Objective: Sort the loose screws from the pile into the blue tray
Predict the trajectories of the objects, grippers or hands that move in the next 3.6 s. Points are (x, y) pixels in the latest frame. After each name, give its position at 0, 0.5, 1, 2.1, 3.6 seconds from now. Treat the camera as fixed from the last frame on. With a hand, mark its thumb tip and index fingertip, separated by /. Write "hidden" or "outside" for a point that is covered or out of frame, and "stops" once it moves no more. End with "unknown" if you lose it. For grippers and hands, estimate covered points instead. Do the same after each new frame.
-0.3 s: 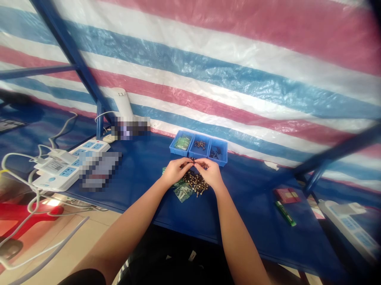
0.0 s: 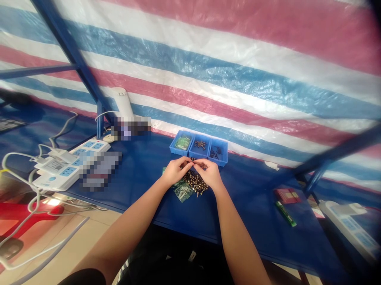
right hand: (196, 165)/(193, 162) (196, 164)/(194, 162) (196, 164)/(194, 162) (212, 156)/(211, 154) (198, 163)/(197, 162)

